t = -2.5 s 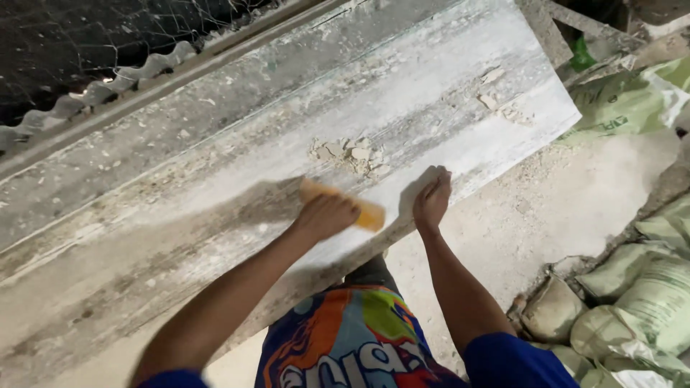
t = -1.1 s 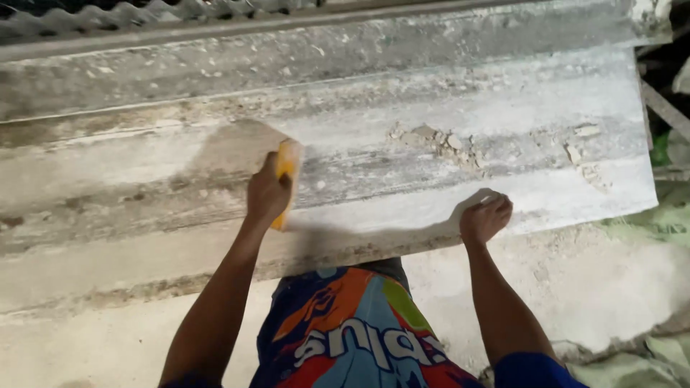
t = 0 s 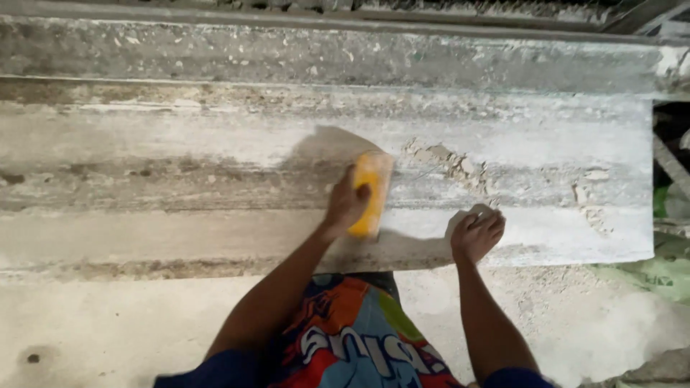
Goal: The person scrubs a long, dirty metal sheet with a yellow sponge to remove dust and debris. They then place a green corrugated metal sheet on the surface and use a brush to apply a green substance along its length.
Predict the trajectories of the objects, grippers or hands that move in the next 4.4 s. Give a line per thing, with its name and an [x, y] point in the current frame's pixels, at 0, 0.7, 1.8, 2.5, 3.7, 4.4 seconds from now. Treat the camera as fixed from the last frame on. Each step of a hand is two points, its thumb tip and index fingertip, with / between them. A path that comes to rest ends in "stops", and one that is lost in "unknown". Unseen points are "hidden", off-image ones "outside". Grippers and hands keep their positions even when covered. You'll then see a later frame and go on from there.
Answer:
orange plastic scraper: [370, 194] [415, 146] [517, 188] [554, 185] [480, 197] [621, 195]
left hand: [371, 188]/[356, 165] [418, 136]/[405, 113] [521, 182]/[513, 162] [560, 177]/[554, 155] [467, 183]/[464, 179] [637, 189]/[615, 162]
right hand: [475, 217]/[492, 211] [485, 236]/[506, 229] [550, 249]/[574, 239] [629, 278]/[650, 269] [662, 286]/[678, 282] [663, 283]/[680, 279]

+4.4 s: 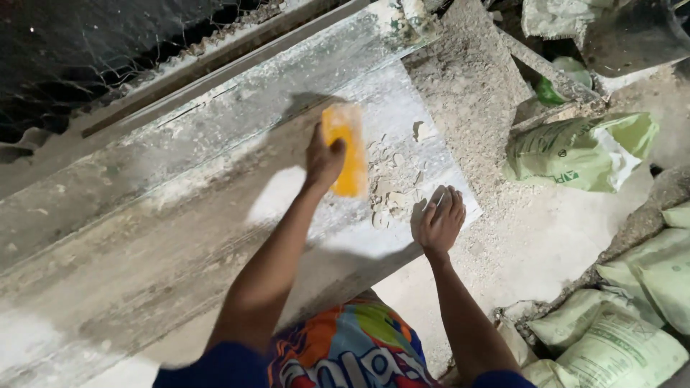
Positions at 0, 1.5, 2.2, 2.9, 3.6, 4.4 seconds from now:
orange plastic scraper: [345, 150] [375, 223] [395, 204] [398, 208] [397, 212] [315, 239]
left hand: [347, 141]/[323, 121] [379, 228]/[379, 230] [397, 217]/[400, 219] [402, 219]/[408, 216] [405, 231]/[408, 226] [321, 254]/[327, 250]
right hand: [431, 203]/[445, 188] [448, 217]/[445, 201] [456, 217]/[449, 208] [439, 214]/[442, 207] [418, 218]/[437, 208] [428, 226]/[444, 212]

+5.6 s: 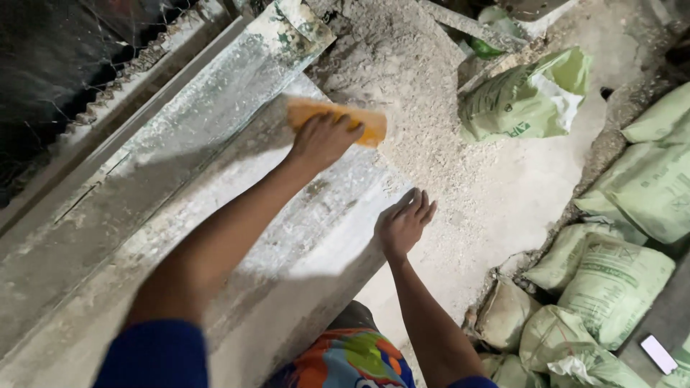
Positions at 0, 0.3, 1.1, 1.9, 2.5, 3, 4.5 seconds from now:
orange plastic scraper: [337, 121] [326, 141] [291, 338] [428, 171] [407, 223] [452, 138] outside
left hand: [345, 138]/[356, 132] [330, 155]/[339, 156] [309, 363]/[311, 346] [437, 183]/[440, 182] [416, 239]/[426, 227] [433, 156]/[431, 157] outside
right hand: [402, 210]/[415, 191] [404, 210]/[418, 192] [420, 204]/[422, 187] [488, 218]/[474, 222] [506, 211]/[499, 203] [491, 202]/[494, 190] [334, 336]/[321, 333]

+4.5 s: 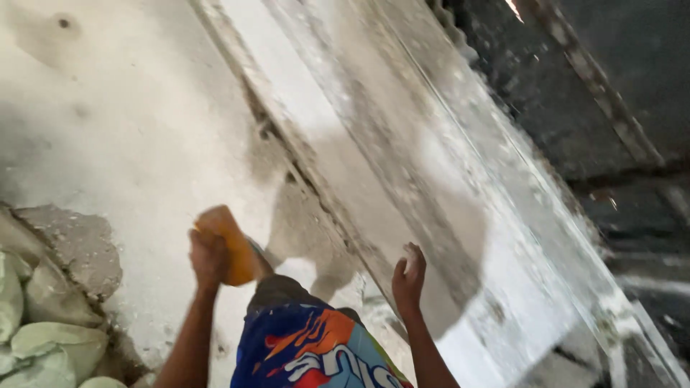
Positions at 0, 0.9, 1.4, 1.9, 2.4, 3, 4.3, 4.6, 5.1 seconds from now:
orange plastic scraper: [227, 246] [50, 105] outside outside outside outside outside outside outside
left hand: [221, 231]/[206, 236] [30, 101]/[40, 102] outside outside outside outside outside outside outside
right hand: [403, 259]/[404, 246] [140, 90]/[149, 102] outside outside outside outside outside outside outside

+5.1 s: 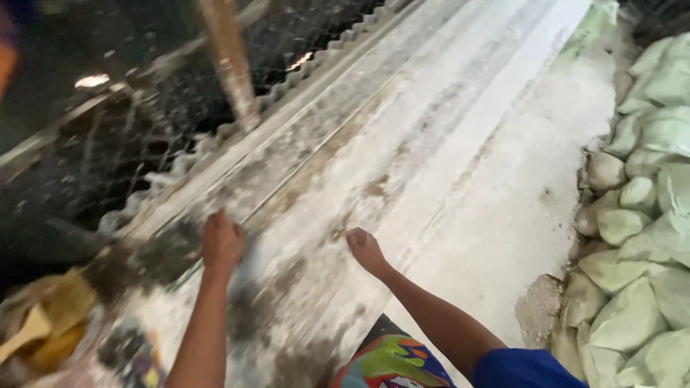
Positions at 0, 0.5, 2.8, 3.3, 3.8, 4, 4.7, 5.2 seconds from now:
long dark green cornice mold: [307, 135] [375, 84] [428, 200] [422, 193] [442, 183] [436, 191] [433, 185] [490, 159]
left hand: [236, 226]/[225, 211] [264, 184]/[234, 171] unknown
right hand: [345, 235]/[346, 241] [400, 201]/[397, 188] [438, 212]/[430, 220] [460, 178]/[448, 184] [461, 176]/[476, 174] [467, 175]/[474, 165] [453, 184]/[459, 178] [430, 189]/[428, 190]

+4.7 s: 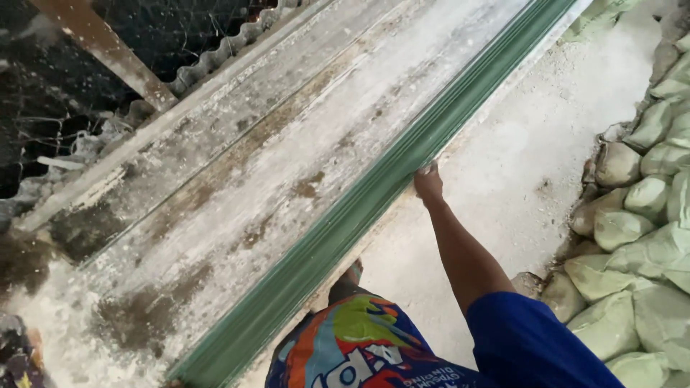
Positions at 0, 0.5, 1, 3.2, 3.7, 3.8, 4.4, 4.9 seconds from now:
long dark green cornice mold: [399, 167] [460, 144] stops
long olive green cornice mold: [232, 124] [232, 124] [243, 91] [353, 117] [341, 124] [337, 127] [335, 129] [299, 143]
left hand: [175, 350]/[171, 359] [160, 250]/[141, 241] [175, 190]/[148, 164] unknown
right hand: [420, 169]/[432, 161] [381, 174]/[381, 175] [312, 190]/[311, 190] [356, 145]/[361, 155] [354, 140]/[354, 150] [365, 135]/[368, 143] [380, 153]/[385, 153] [368, 147]/[368, 147]

